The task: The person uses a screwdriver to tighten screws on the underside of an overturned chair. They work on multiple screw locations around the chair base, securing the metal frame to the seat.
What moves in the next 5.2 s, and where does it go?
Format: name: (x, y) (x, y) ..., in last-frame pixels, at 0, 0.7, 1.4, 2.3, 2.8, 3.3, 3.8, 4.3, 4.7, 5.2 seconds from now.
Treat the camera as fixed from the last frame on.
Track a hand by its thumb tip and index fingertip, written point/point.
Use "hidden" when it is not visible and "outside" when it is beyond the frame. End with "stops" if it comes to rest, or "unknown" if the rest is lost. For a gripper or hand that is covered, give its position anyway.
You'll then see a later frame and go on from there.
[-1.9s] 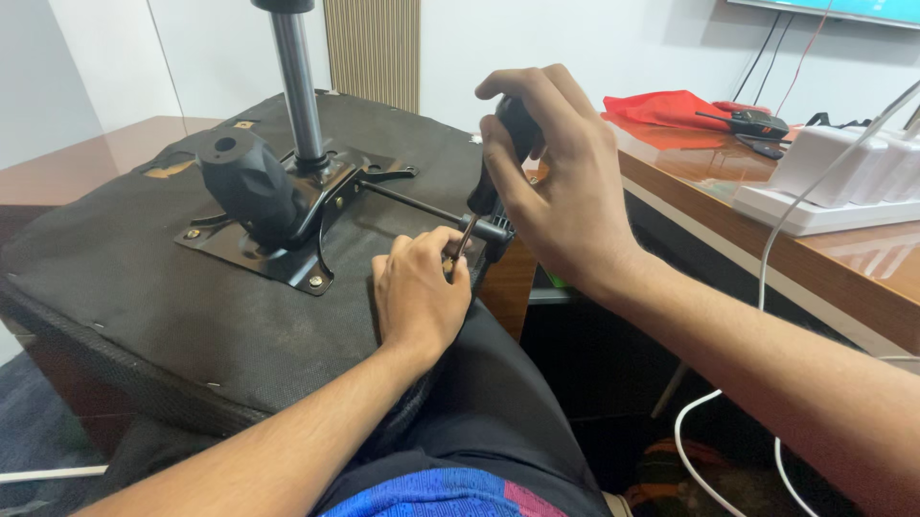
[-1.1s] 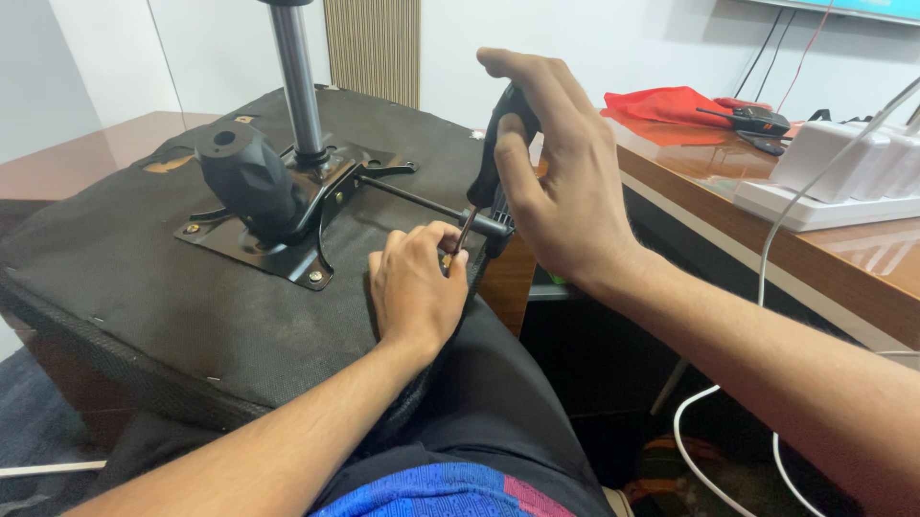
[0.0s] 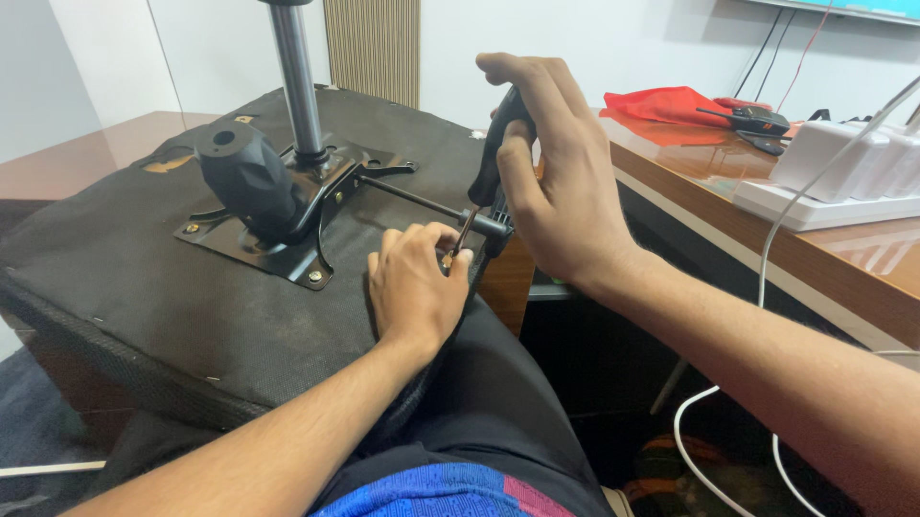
left hand: (464, 256)/(453, 249) (459, 259)/(459, 249) (457, 263)/(465, 252) (457, 259)/(475, 257) (466, 258)/(462, 251) (460, 256)/(460, 251) (455, 259)/(469, 252) (463, 256)/(458, 249) (457, 259)/(465, 249) (457, 263)/(468, 256)
right hand: (524, 138)/(490, 66) (486, 125)/(485, 90) (485, 125)/(487, 102) (508, 139)/(483, 89) (478, 129)/(477, 99) (519, 140)/(497, 61) (476, 132)/(479, 102) (511, 136)/(484, 82) (483, 125)/(484, 98) (497, 130)/(490, 82)

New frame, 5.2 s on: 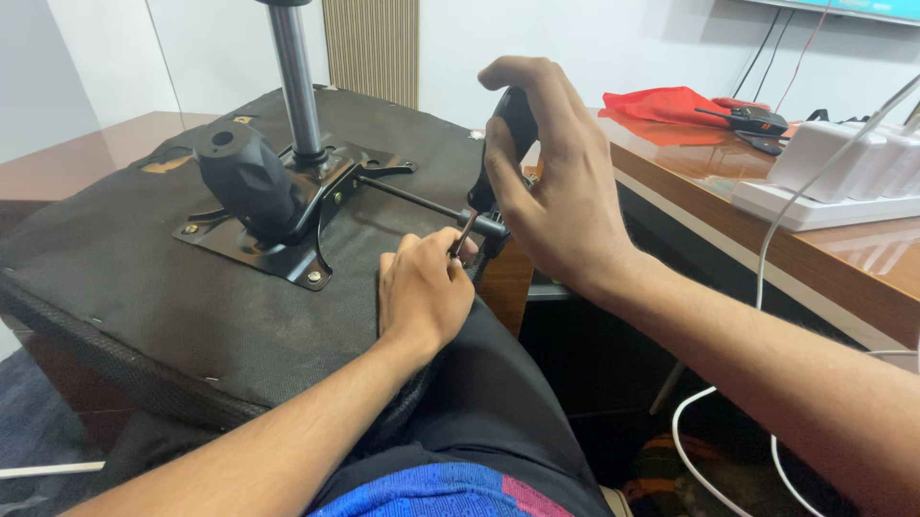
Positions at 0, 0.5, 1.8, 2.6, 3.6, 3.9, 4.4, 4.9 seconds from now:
left hand: (456, 263)/(467, 256) (461, 257)/(461, 250) (443, 278)/(475, 259) (459, 255)/(463, 252) (448, 268)/(473, 253) (464, 260)/(457, 252) (458, 258)/(458, 252) (456, 257)/(468, 251)
right hand: (496, 130)/(488, 82) (482, 127)/(482, 86) (507, 131)/(483, 69) (531, 149)/(497, 87) (520, 142)/(493, 81) (501, 130)/(492, 101) (507, 135)/(502, 81) (527, 140)/(495, 60)

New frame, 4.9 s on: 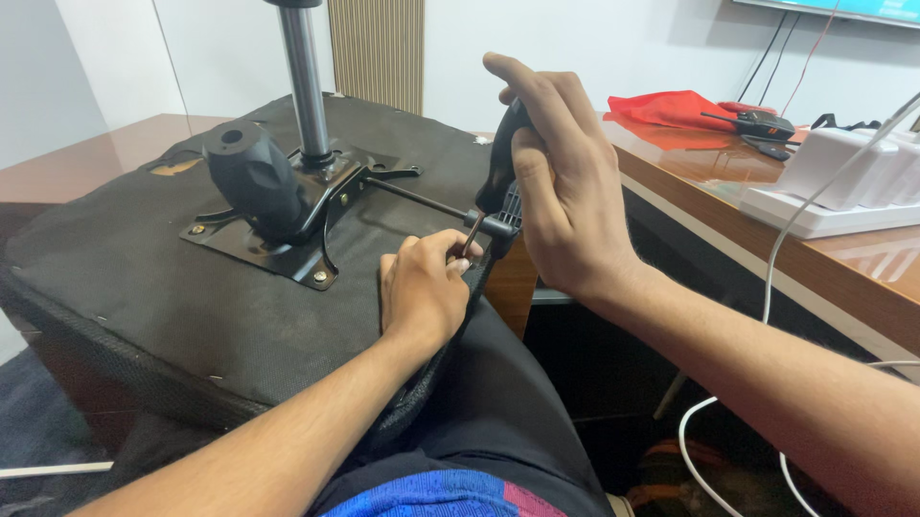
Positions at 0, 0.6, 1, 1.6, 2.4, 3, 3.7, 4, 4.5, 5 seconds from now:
right hand: (533, 146)/(502, 66) (533, 148)/(499, 74) (529, 148)/(495, 71) (531, 154)/(499, 71) (529, 128)/(506, 98) (519, 123)/(504, 95) (549, 141)/(519, 73) (537, 136)/(518, 95) (501, 133)/(525, 78) (543, 141)/(526, 80)

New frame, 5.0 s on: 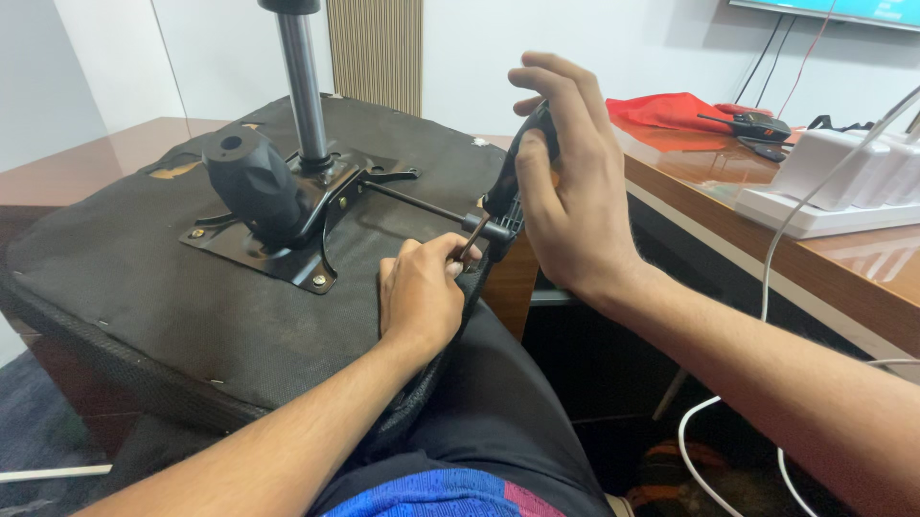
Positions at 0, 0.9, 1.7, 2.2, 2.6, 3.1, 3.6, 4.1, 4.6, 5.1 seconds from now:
left hand: (453, 266)/(473, 258) (446, 288)/(483, 264) (469, 273)/(483, 271) (469, 271)/(467, 259) (465, 268)/(457, 260) (460, 270)/(458, 257) (453, 266)/(465, 253) (452, 267)/(471, 261) (447, 282)/(468, 269) (448, 282)/(473, 275)
right hand: (540, 144)/(523, 84) (540, 145)/(513, 82) (485, 134)/(501, 119) (515, 152)/(506, 123) (523, 153)/(499, 87) (489, 140)/(503, 103) (531, 154)/(500, 107) (502, 135)/(511, 116) (490, 130)/(498, 112) (526, 156)/(496, 82)

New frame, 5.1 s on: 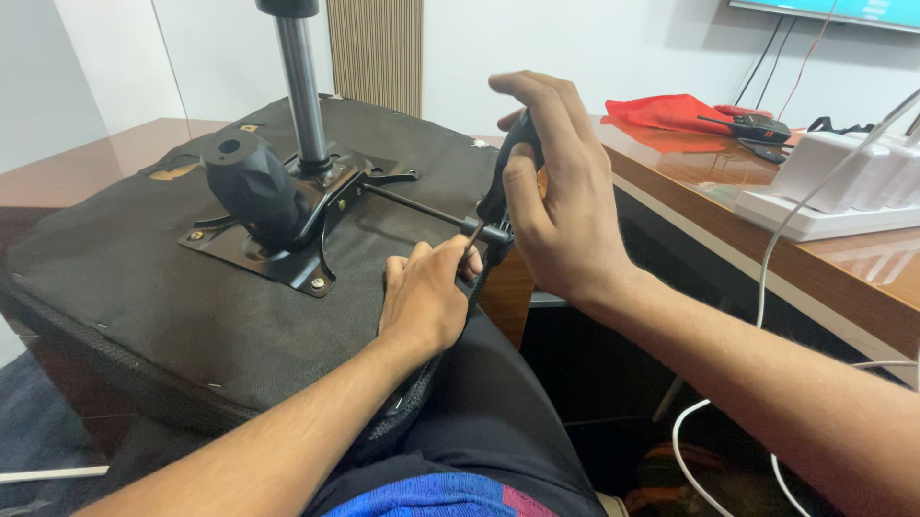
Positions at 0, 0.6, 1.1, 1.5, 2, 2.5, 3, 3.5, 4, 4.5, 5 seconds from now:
left hand: (450, 283)/(474, 275) (466, 269)/(466, 261) (460, 264)/(473, 268) (455, 267)/(474, 265) (447, 284)/(478, 269) (456, 270)/(475, 264) (468, 268)/(457, 258) (461, 266)/(465, 260) (457, 268)/(465, 260) (449, 269)/(468, 263) (449, 268)/(473, 268)
right hand: (528, 157)/(498, 84) (522, 154)/(503, 93) (526, 156)/(496, 98) (522, 143)/(507, 103) (485, 135)/(499, 118) (531, 159)/(499, 94) (518, 160)/(496, 98) (490, 150)/(486, 121) (518, 156)/(486, 89) (482, 140)/(481, 117) (535, 171)/(499, 114)

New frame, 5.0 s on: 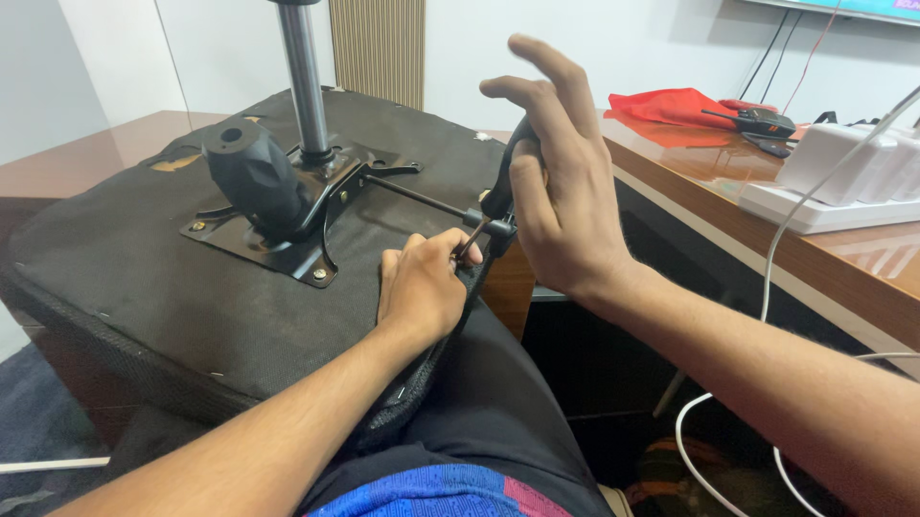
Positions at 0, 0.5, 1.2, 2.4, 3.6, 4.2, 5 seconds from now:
left hand: (449, 263)/(473, 262) (459, 268)/(470, 272) (465, 259)/(461, 252) (452, 261)/(471, 261) (467, 258)/(463, 254) (463, 264)/(466, 260) (460, 266)/(471, 266)
right hand: (537, 163)/(501, 105) (482, 139)/(496, 123) (530, 157)/(493, 82) (501, 139)/(491, 86) (513, 143)/(497, 91) (523, 155)/(503, 42) (472, 139)/(477, 114)

